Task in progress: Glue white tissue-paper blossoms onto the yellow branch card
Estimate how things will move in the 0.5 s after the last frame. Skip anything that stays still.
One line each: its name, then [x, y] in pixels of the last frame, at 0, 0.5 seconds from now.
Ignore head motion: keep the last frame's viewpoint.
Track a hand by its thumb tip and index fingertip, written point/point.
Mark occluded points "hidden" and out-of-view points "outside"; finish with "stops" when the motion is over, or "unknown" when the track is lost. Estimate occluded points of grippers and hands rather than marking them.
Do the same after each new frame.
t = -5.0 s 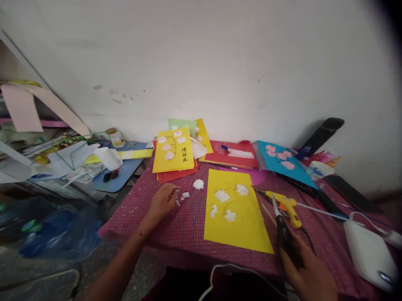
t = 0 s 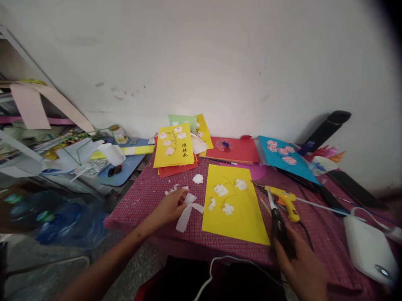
left hand: [187, 204]/[190, 194] [190, 207]/[190, 209]

